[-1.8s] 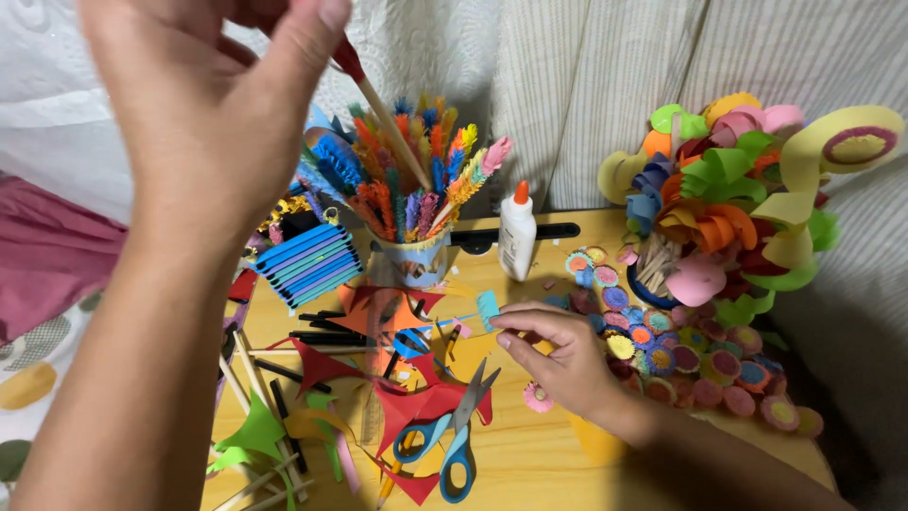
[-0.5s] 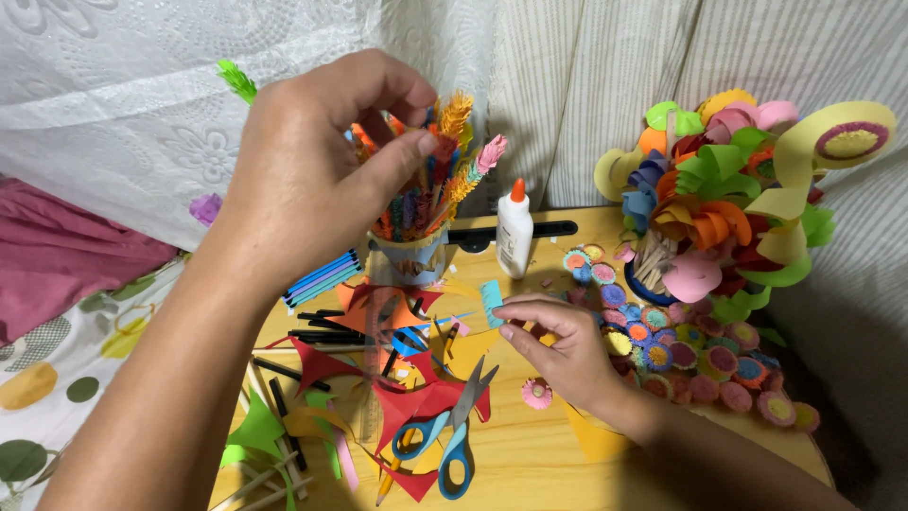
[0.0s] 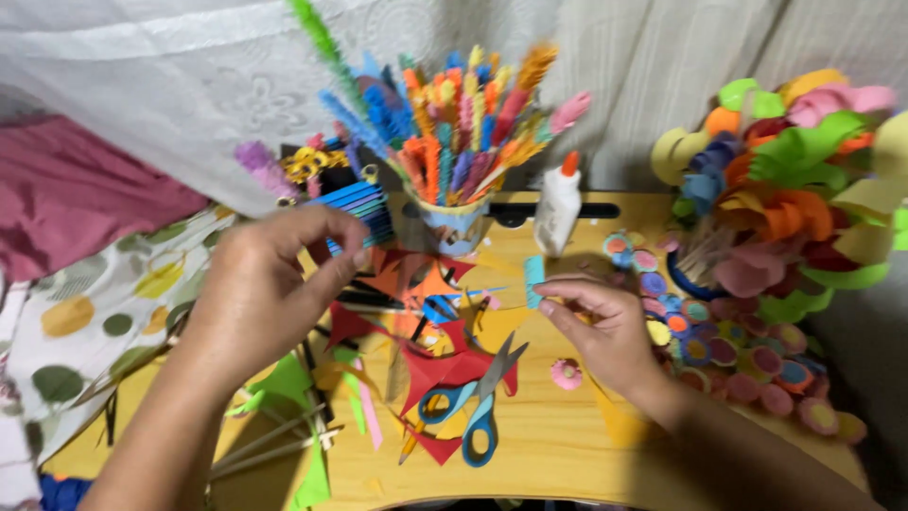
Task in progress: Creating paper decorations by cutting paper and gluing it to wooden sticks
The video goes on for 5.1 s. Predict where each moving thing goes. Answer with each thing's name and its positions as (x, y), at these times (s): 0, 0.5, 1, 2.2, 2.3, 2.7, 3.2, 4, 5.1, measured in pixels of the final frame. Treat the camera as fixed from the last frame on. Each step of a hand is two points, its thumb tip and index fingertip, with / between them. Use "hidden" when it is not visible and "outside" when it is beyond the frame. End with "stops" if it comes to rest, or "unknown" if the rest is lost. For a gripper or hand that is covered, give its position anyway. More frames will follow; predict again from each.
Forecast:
teal fringed paper strip: (535, 281) (535, 287) (533, 290) (574, 256) (583, 259) (622, 271) (620, 278) (595, 285) (580, 319)
wooden stick: hidden hidden hidden (596, 302) (621, 302) (660, 315) (657, 317) (632, 333) (614, 348)
white glue bottle with orange tip: (558, 207) (558, 207) (558, 207) (558, 207) (558, 207) (558, 207) (555, 206) (646, 163) (607, 124)
left hand: (356, 250)/(361, 250) (279, 301)/(265, 278) (285, 291)/(274, 287) (553, 451)/(551, 435) (593, 456)/(612, 449) (552, 300)/(579, 271) (548, 243)/(597, 220) (662, 220)/(631, 149) (624, 168)/(613, 130)
right hand: (543, 304)/(538, 293) (543, 312)/(537, 296) (543, 314)/(535, 295) (687, 257)/(579, 261) (635, 266)/(589, 261) (667, 277)/(632, 274) (655, 280)/(624, 283) (627, 293)/(603, 280) (614, 328)/(597, 325)

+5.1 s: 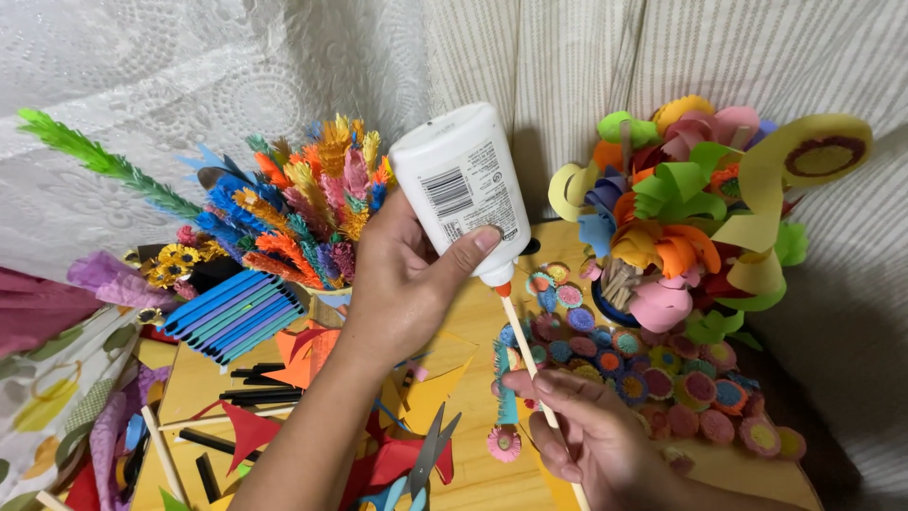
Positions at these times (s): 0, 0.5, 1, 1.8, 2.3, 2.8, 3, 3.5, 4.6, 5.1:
teal fringed paper strip: (505, 378) (505, 379) (505, 380) (507, 375) (507, 376) (505, 375) (501, 383) (486, 406) (486, 395) (421, 376)
wooden stick: (545, 405) (543, 404) (543, 403) (552, 413) (545, 403) (545, 404) (542, 410) (525, 432) (526, 429) (518, 434)
white glue bottle with orange tip: (461, 192) (463, 192) (465, 195) (483, 209) (470, 201) (481, 202) (530, 209) (468, 238) (492, 256) (492, 256)
left hand: (493, 233)/(477, 191) (493, 233)/(481, 194) (495, 236)/(485, 196) (511, 253)/(498, 198) (500, 242)/(490, 202) (513, 246)/(496, 198) (522, 256)/(516, 194) (464, 268)/(495, 257) (485, 386)/(478, 386) (424, 366)/(423, 362)
right hand: (540, 382)/(524, 381) (539, 384)/(537, 391) (539, 386)/(538, 391) (543, 379)/(522, 378) (542, 379)/(527, 386) (539, 381)/(524, 384) (535, 387)/(516, 388) (514, 406)/(487, 404) (516, 405)/(485, 393) (503, 409)/(481, 369)

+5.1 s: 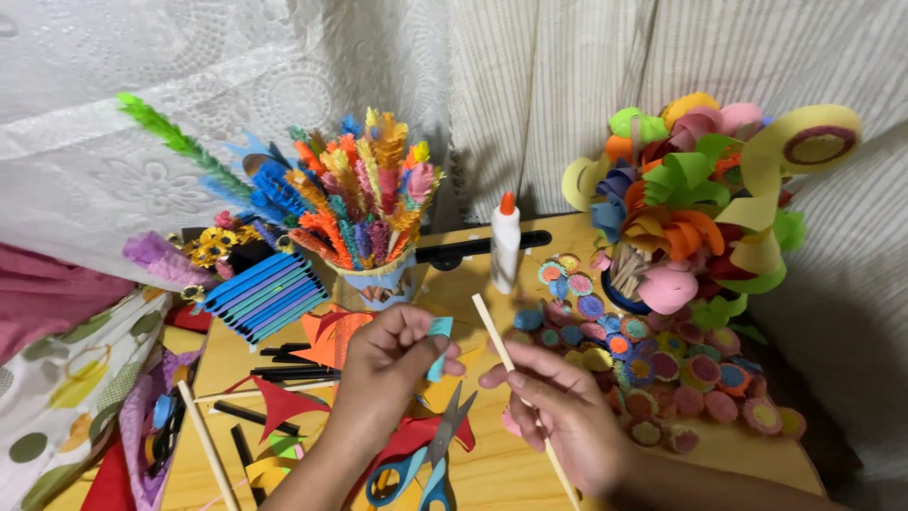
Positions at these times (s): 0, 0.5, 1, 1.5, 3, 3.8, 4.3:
teal fringed paper strip: (438, 346) (389, 348) (367, 339) (376, 345) (411, 268) (411, 271) (420, 273)
wooden stick: (526, 403) (505, 399) (474, 406) (479, 404) (489, 346) (488, 345) (493, 352)
left hand: (441, 338)/(440, 334) (399, 349)/(417, 354) (365, 338)/(381, 357) (385, 342)/(401, 357) (424, 268)/(432, 281) (427, 270)/(434, 283) (435, 270)/(440, 286)
right hand: (513, 380)/(493, 344) (488, 365)/(467, 325) (449, 364)/(432, 318) (452, 371)/(439, 317) (478, 316)/(466, 254) (477, 314)/(459, 261) (473, 312)/(465, 264)

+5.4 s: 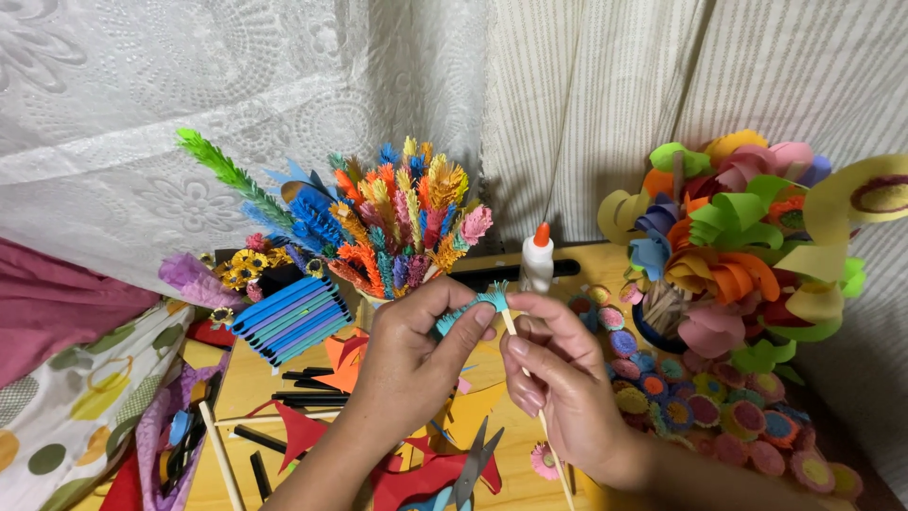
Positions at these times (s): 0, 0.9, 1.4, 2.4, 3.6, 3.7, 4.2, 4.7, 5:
teal fringed paper strip: (471, 307) (474, 306) (474, 304) (475, 298) (478, 299) (478, 299) (482, 298) stops

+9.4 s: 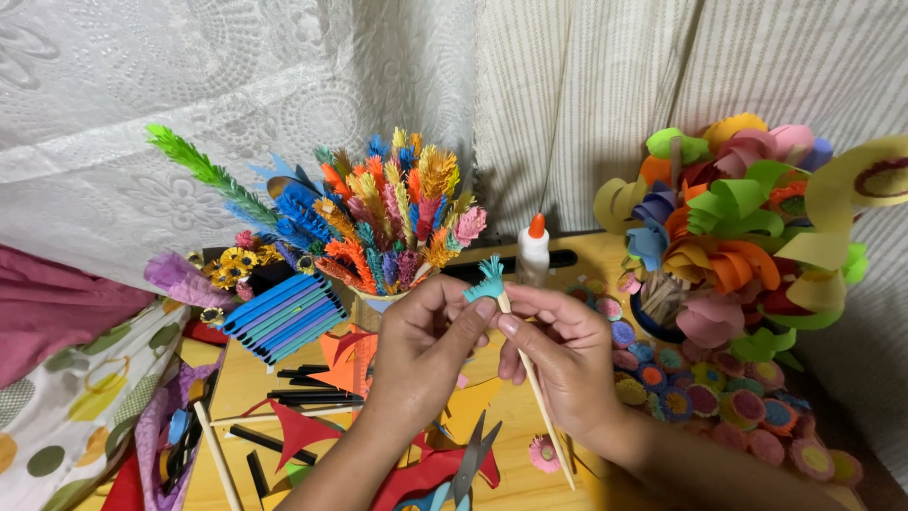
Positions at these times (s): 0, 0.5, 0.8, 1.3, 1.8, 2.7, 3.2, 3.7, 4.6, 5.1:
teal fringed paper strip: (487, 282) (486, 283) (486, 283) (486, 284) (486, 284) (487, 285) (492, 270) (515, 255) stops
wooden stick: (536, 386) (534, 386) (535, 388) (532, 388) (531, 387) (531, 387) (539, 390) (542, 375) (529, 367) (522, 363)
left hand: (488, 304)/(484, 316) (489, 306)/(489, 317) (489, 306)/(489, 316) (490, 305)/(489, 320) (491, 306)/(492, 317) (498, 309)/(484, 326) (485, 302)/(497, 305) (482, 312)/(489, 340) (537, 366)/(532, 374) (529, 364)/(521, 370)
right hand: (507, 323)/(504, 288) (505, 326)/(502, 288) (506, 327)/(500, 289) (505, 326)/(501, 299) (507, 327)/(498, 300) (506, 330)/(499, 299) (510, 313)/(501, 285) (524, 296)/(522, 273) (526, 289)/(519, 269) (533, 285)/(520, 262)

